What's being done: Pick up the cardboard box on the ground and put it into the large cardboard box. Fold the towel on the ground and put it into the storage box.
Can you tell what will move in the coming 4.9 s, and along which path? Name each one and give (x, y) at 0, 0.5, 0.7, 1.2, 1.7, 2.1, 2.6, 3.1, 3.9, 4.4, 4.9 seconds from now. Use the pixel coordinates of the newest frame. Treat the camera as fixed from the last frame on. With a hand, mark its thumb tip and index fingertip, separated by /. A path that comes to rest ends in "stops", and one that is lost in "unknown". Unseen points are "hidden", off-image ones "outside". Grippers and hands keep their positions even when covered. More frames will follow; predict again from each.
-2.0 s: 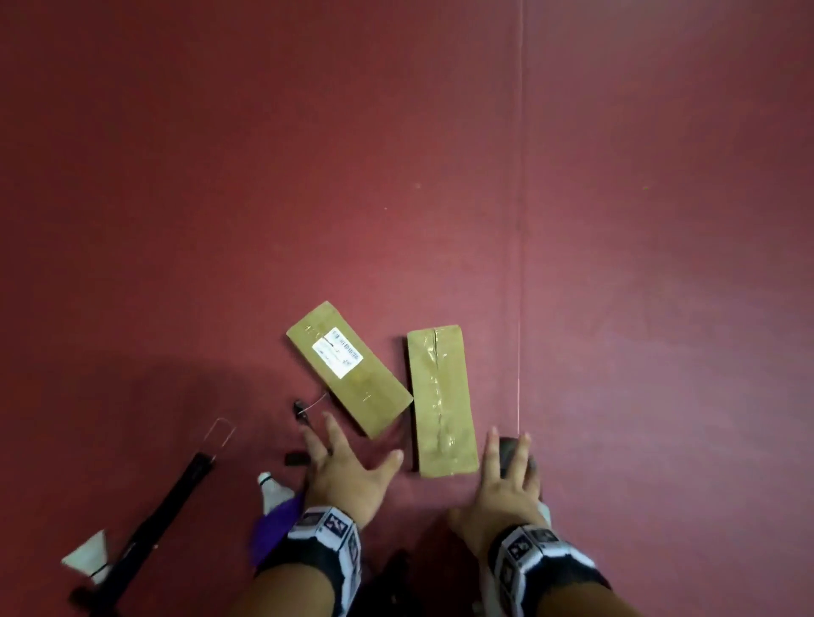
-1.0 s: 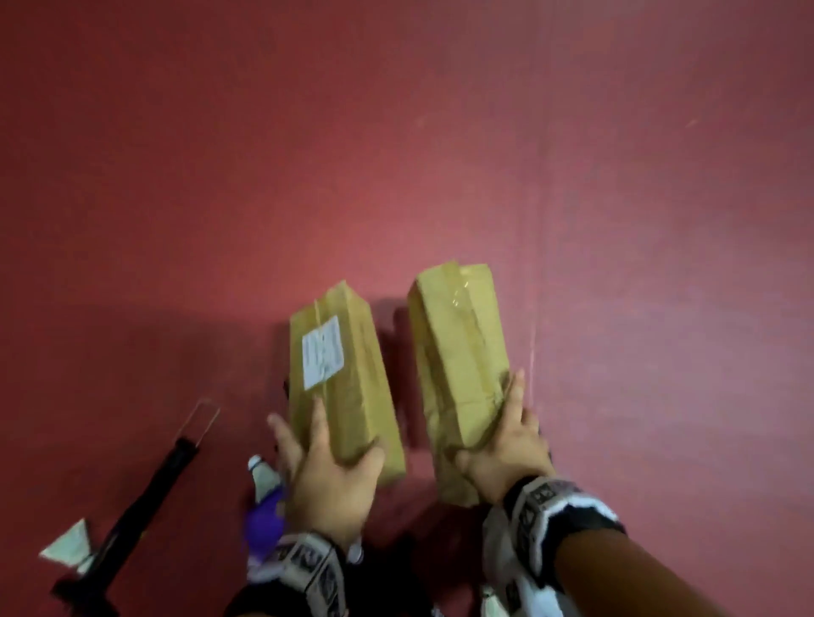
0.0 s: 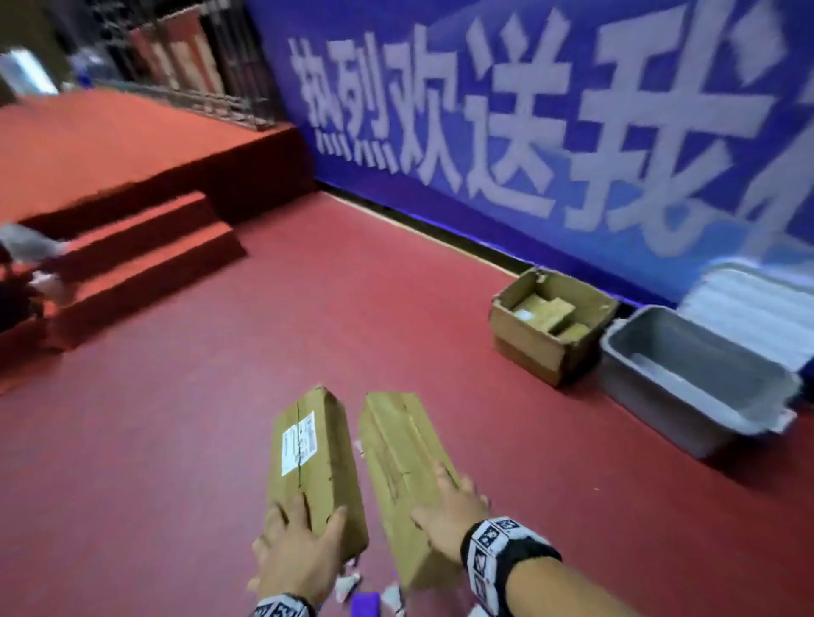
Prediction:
small cardboard box with white label: (314, 477) (470, 274) (470, 240) (511, 191) (545, 201) (539, 269) (532, 293) (528, 288) (532, 287) (551, 217) hidden
small plain taped cardboard box: (410, 483) (566, 324) (556, 292) (568, 242) (579, 232) (562, 296) (570, 306) (567, 317) (575, 306) (575, 306) hidden
left hand: (343, 506)/(298, 490) (480, 294)/(459, 290) (477, 260)/(463, 256) (515, 201)/(508, 210) (540, 215)/(538, 215) (531, 292)/(526, 278) (529, 308)/(517, 295) (528, 309)/(513, 287) (530, 308)/(526, 295) (569, 236)/(590, 238) (499, 230)/(530, 246)
right hand: (414, 508)/(443, 459) (559, 330)/(594, 326) (547, 295)/(584, 296) (560, 235)/(580, 251) (564, 237)/(586, 248) (546, 305)/(572, 311) (546, 322)/(577, 319) (545, 332)/(570, 335) (531, 312)/(538, 316) (583, 242)/(600, 252) (452, 240)/(449, 259)

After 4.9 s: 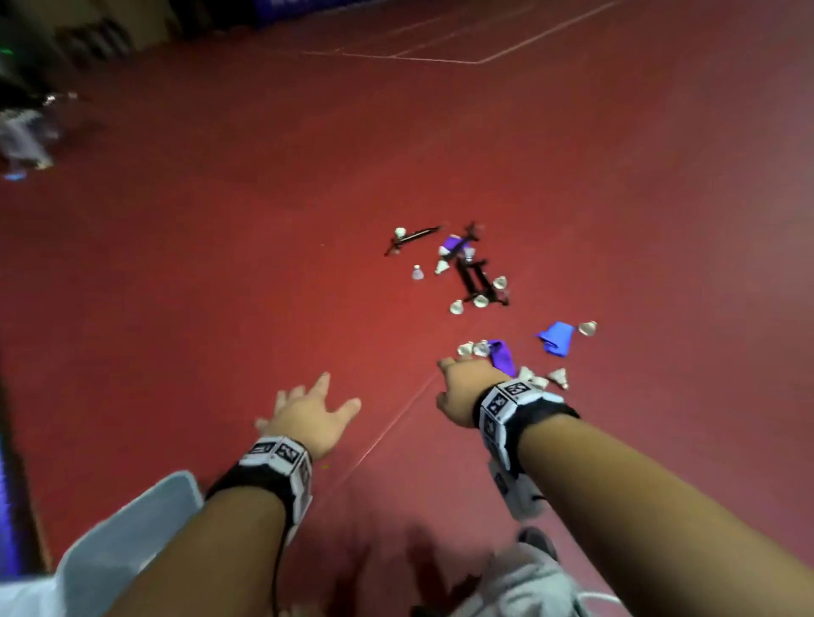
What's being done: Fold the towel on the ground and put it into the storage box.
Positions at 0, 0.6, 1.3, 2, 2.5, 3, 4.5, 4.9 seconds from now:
purple towel: (502, 357) (502, 357) (502, 357) (502, 357) (502, 357) (502, 357) (586, 267) (562, 223)
blue towel: (556, 337) (556, 337) (556, 337) (556, 337) (556, 337) (556, 337) (583, 273) (511, 219)
left hand: (359, 397)/(324, 369) (518, 285)/(493, 267) (448, 233)/(439, 222) (483, 199)/(483, 192) (528, 200)/(528, 198) (527, 282)/(527, 286) (588, 267)/(590, 264) (575, 196)/(559, 200)
right hand: (439, 396)/(442, 364) (639, 309)/(639, 294) (538, 245)/(546, 238) (565, 218)/(575, 215) (599, 228)/(611, 230) (558, 299)/(574, 308) (591, 271)/(585, 275) (514, 211)/(505, 221)

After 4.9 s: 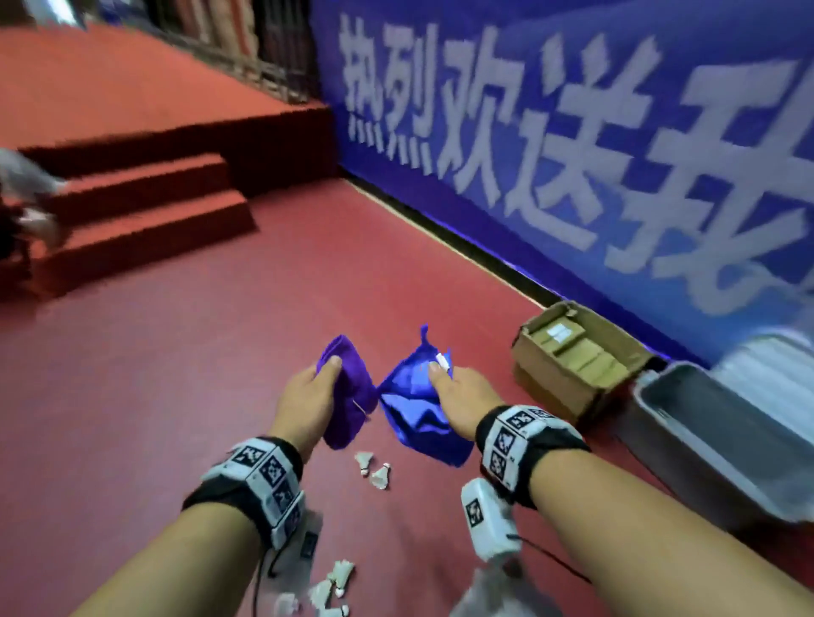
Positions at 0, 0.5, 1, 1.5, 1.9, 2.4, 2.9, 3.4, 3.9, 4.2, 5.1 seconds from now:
purple towel: (347, 392) (734, 474) outside outside outside (729, 418) (732, 407) (725, 438) (718, 419) (726, 413) (708, 423)
blue towel: (420, 405) outside outside outside outside (760, 429) (741, 430) stops
left hand: (335, 364)/(347, 387) (756, 374)/(760, 392) outside outside outside (734, 403)/(738, 404) (745, 394)/(746, 398) (724, 406)/(729, 406) (705, 387)/(701, 389) (727, 398)/(737, 397) (721, 407)/(729, 407)
right hand: (431, 365)/(432, 399) outside outside outside outside (781, 424)/(773, 432) (765, 421)/(777, 427) (755, 431)/(755, 434) (758, 420)/(773, 433) (745, 405)/(741, 403) (725, 421)/(731, 418)

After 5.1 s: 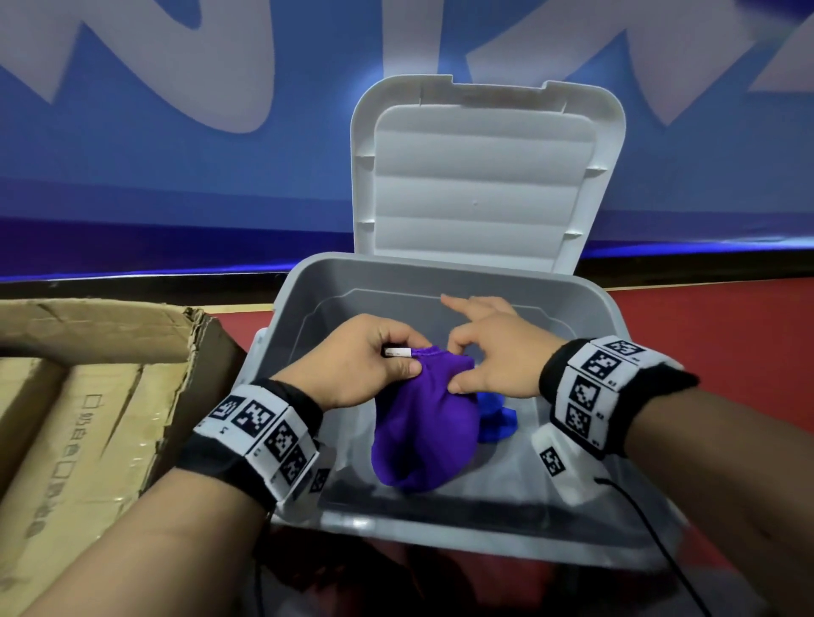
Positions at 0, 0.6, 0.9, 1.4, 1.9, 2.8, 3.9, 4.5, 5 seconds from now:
purple towel: (425, 417) (441, 349) (450, 364) (431, 343) (436, 353) (447, 309) (352, 343) (361, 390) (358, 395)
blue towel: (493, 417) (493, 417) (493, 417) (493, 417) (493, 417) (493, 417) (493, 417) (493, 417) (475, 396)
left hand: (419, 365)/(435, 358) (393, 309)/(391, 318) (410, 313)/(405, 314) (438, 310)/(426, 311) (406, 258)/(400, 263) (460, 306)/(442, 301) (352, 325)/(336, 309) (358, 335)/(344, 325) (426, 373)/(414, 360)
right hand: (450, 391)/(455, 372) (466, 312)/(466, 296) (460, 298)/(462, 307) (456, 348)/(430, 322) (442, 353)/(437, 343) (447, 350)/(461, 256) (357, 341)/(361, 347) (377, 412)/(390, 408) (475, 417)/(476, 413)

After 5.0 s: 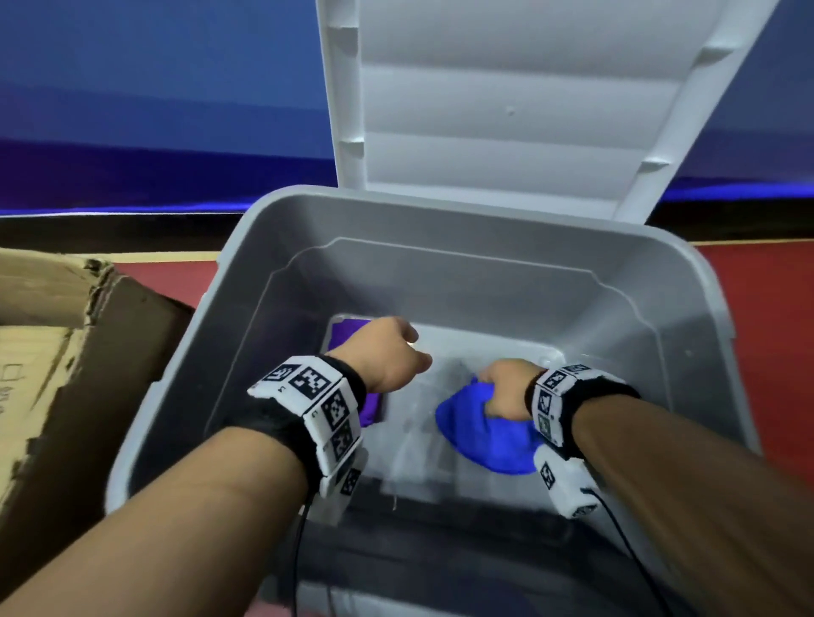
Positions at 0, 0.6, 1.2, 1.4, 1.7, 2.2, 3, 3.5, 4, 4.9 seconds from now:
left hand: (426, 356)/(413, 335) (434, 313)/(419, 301) (359, 282)/(368, 280) (345, 264)/(341, 260) (336, 292)/(379, 245) (347, 280)/(330, 269) (309, 249)/(312, 262) (385, 256)/(391, 247) (408, 291)/(414, 250) (403, 268)/(420, 237)
right hand: (489, 409)/(491, 403) (544, 295)/(549, 293) (517, 286)/(504, 267) (515, 273)/(499, 276) (518, 251)/(525, 242) (542, 351)/(534, 328) (635, 306)/(641, 319) (522, 297)/(523, 271) (457, 300)/(459, 276) (470, 407)/(454, 377)

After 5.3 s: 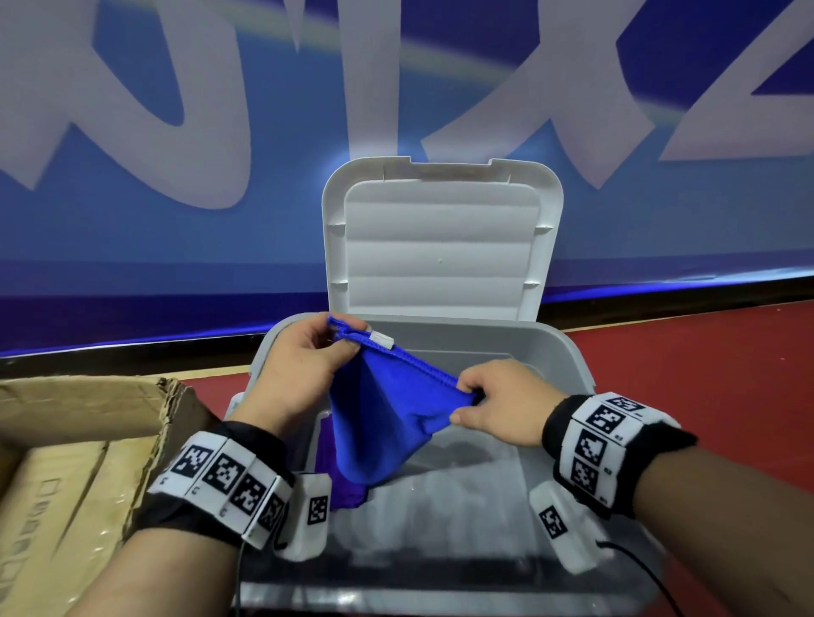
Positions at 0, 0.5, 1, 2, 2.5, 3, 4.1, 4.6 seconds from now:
blue towel: (388, 407) (405, 395) (402, 414) (417, 401) (424, 370) (428, 377) (416, 402) (427, 369)
left hand: (353, 345)/(365, 330) (354, 339)/(357, 326) (400, 343)/(393, 326) (403, 346)/(410, 304) (416, 360)/(415, 323) (425, 374)/(434, 355) (421, 373)/(437, 340) (427, 351)/(437, 314)
right hand: (451, 414)/(468, 412) (462, 344)/(468, 310) (426, 352)/(426, 341) (427, 371)/(438, 348) (446, 303)/(444, 304) (442, 324)/(442, 308) (430, 360)/(443, 373) (447, 320)/(448, 347)

